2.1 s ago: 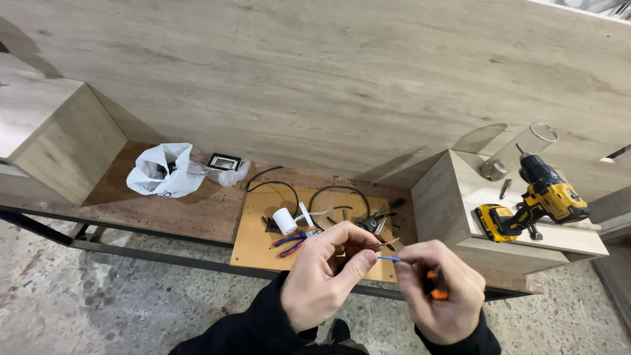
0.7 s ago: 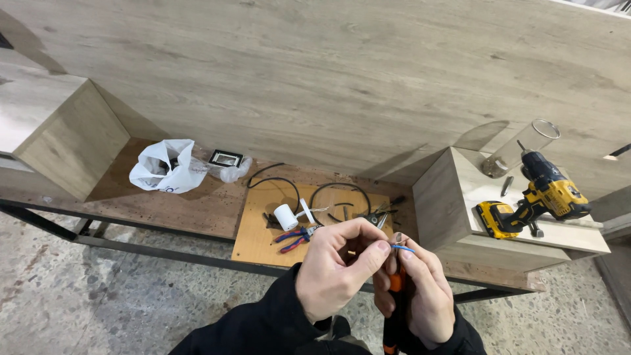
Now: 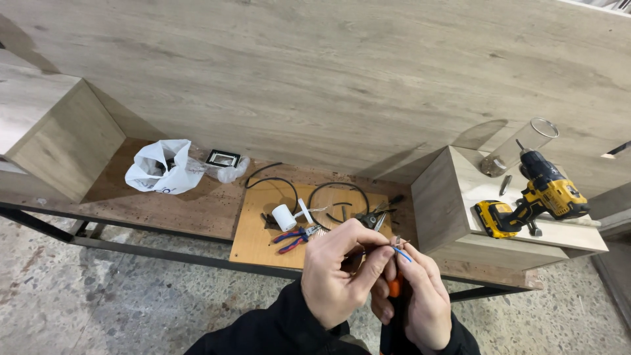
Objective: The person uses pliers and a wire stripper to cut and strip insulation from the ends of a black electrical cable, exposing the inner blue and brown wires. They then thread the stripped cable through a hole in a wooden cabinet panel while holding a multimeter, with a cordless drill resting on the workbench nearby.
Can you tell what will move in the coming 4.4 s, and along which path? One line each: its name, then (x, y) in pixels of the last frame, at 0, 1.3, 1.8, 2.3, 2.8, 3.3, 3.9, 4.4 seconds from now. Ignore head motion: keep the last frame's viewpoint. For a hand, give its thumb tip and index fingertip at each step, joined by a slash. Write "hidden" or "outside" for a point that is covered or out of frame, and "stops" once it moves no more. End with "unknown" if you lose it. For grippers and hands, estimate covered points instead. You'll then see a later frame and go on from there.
black cable with attached socket module: (392, 248) (398, 255) (397, 256) (402, 260) (408, 269) (410, 279) (399, 277) (403, 274)
orange and black utility knife: (396, 288) (407, 281) (407, 277) (412, 280) (418, 276) (418, 285) (423, 294) (423, 289)
left hand: (388, 246)/(384, 247) (396, 256)/(393, 249) (396, 259)/(396, 260) (402, 266)/(397, 266) (405, 271)/(397, 268) (406, 282)/(403, 272) (410, 287)/(404, 279) (413, 281)/(406, 276)
right hand: (406, 257)/(393, 270) (413, 259)/(398, 261) (416, 260)/(402, 254) (419, 267)/(404, 265) (406, 276)/(411, 274) (410, 293)/(409, 285) (418, 310)/(411, 255) (429, 303)/(420, 256)

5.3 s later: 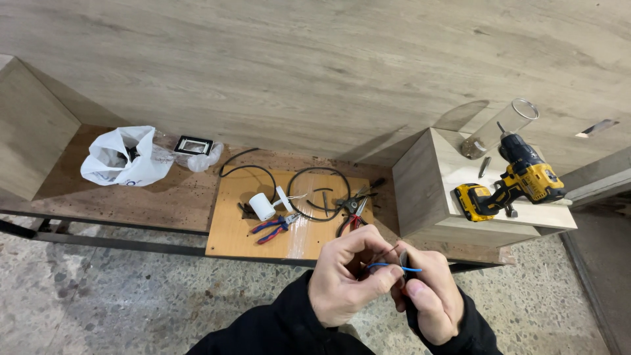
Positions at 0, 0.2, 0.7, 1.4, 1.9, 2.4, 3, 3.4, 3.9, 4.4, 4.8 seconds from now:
black cable with attached socket module: (386, 265) (386, 264) (385, 263) (394, 258) (354, 215) (368, 192) (385, 196) (384, 204) (381, 210) (386, 211) (387, 214)
orange and black utility knife: (406, 282) (406, 281) (405, 280) (403, 274) (398, 239) (365, 191) (371, 185) stops
left hand: (395, 274)/(390, 266) (395, 274)/(391, 265) (395, 269)/(390, 263) (392, 258)/(387, 257) (357, 217)/(356, 221) (365, 194)/(362, 195) (380, 196)/(378, 191) (379, 207)/(380, 199) (375, 210)/(380, 202) (373, 212)/(378, 205) (377, 216)/(381, 207)
right hand: (413, 286)/(386, 273) (414, 284)/(393, 273) (411, 281)/(393, 274) (409, 282)/(394, 241) (395, 223)/(389, 231) (367, 167)/(356, 156) (389, 207)/(403, 184) (388, 212)/(406, 191) (383, 212)/(402, 200) (385, 213)/(406, 207) (391, 214)/(409, 210)

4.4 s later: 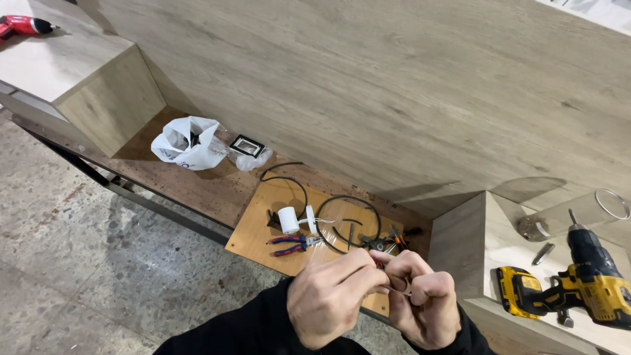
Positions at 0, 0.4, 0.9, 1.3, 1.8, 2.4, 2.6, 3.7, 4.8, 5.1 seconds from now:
black cable with attached socket module: (390, 288) (391, 291) (391, 291) (384, 271) (381, 267) (345, 265) (329, 278) (343, 328) (357, 330) (317, 273)
left hand: (375, 284)/(380, 280) (378, 291)/(383, 283) (376, 290)/(382, 283) (375, 271)/(372, 264) (373, 268)/(370, 260) (334, 264)/(333, 260) (322, 277)/(321, 273) (331, 330)/(330, 318) (351, 332)/(353, 328) (319, 274)/(320, 272)
right hand: (392, 287)/(415, 290) (400, 289)/(420, 294) (406, 293)/(425, 296) (384, 283)/(404, 258) (393, 265)/(399, 269) (368, 263)/(372, 262) (356, 281)/(351, 279) (376, 320)/(368, 337) (378, 337)/outside (415, 337)/outside

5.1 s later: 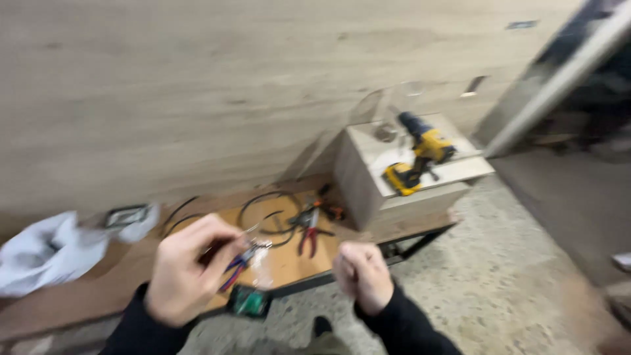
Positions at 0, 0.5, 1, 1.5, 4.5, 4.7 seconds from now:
black cable with attached socket module: (237, 242) (213, 238) (283, 275) (413, 285) (555, 181) (536, 178)
left hand: (239, 242)/(239, 240) (222, 230)/(222, 232) (277, 220)/(290, 210) (455, 221)/(466, 194) (541, 179)/(539, 190) (525, 170)/(526, 182)
right hand: (346, 247)/(356, 275) (313, 283)/(314, 256) (279, 335)/(275, 280) (397, 345)/(383, 325) (519, 179)/(508, 185) (472, 143)/(467, 140)

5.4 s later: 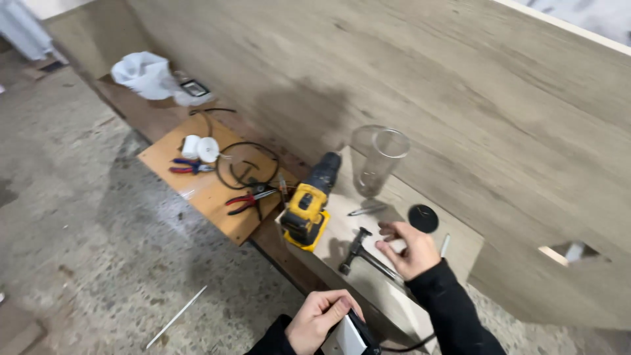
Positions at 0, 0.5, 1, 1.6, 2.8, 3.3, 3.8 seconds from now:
black cable with attached socket module: (357, 337) (316, 337) (330, 339) (382, 320) hidden hidden hidden
yellow and black cordless drill: (309, 205) (308, 202) (449, 267) (492, 318) (319, 333) outside (179, 335)
metal hammer: (375, 262) (375, 262) (375, 262) (375, 262) (375, 262) (375, 262) (329, 241)
left hand: (350, 300)/(356, 319) (310, 303)/(318, 322) (330, 303)/(334, 323) (401, 292)/(397, 296) (270, 333)/(305, 323) unknown
right hand: (375, 245)/(380, 227) (294, 238)/(317, 189) (425, 285)/(432, 251) (482, 330)/(492, 292) (338, 352)/(327, 299) outside/(255, 348) (330, 253)/(341, 245)

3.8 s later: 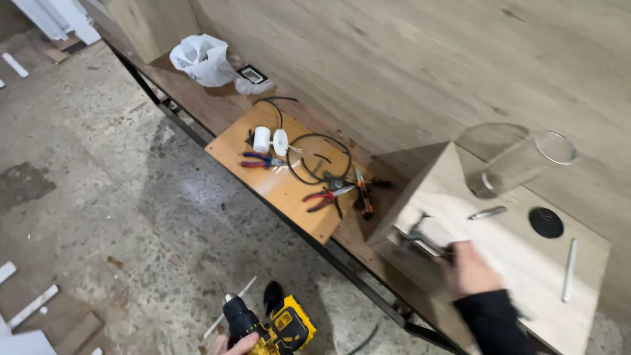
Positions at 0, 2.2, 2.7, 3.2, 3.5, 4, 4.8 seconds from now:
black cable with attached socket module: hidden hidden hidden hidden hidden (334, 290) (355, 281)
yellow and black cordless drill: (264, 330) hidden hidden (352, 287) (411, 292) (451, 280) (454, 254)
metal hammer: (436, 248) (319, 168) stops
black round disc: (545, 222) (545, 222) (556, 224) (517, 223) stops
thin white pencil: (569, 269) (585, 255) (591, 259) (598, 263) stops
right hand: (436, 261)/(448, 253) (560, 254)/(593, 243) (536, 232)/(558, 213) (540, 282)/(551, 269) (403, 322)/(414, 279) (453, 313)/(468, 251) (456, 275)/(466, 228)

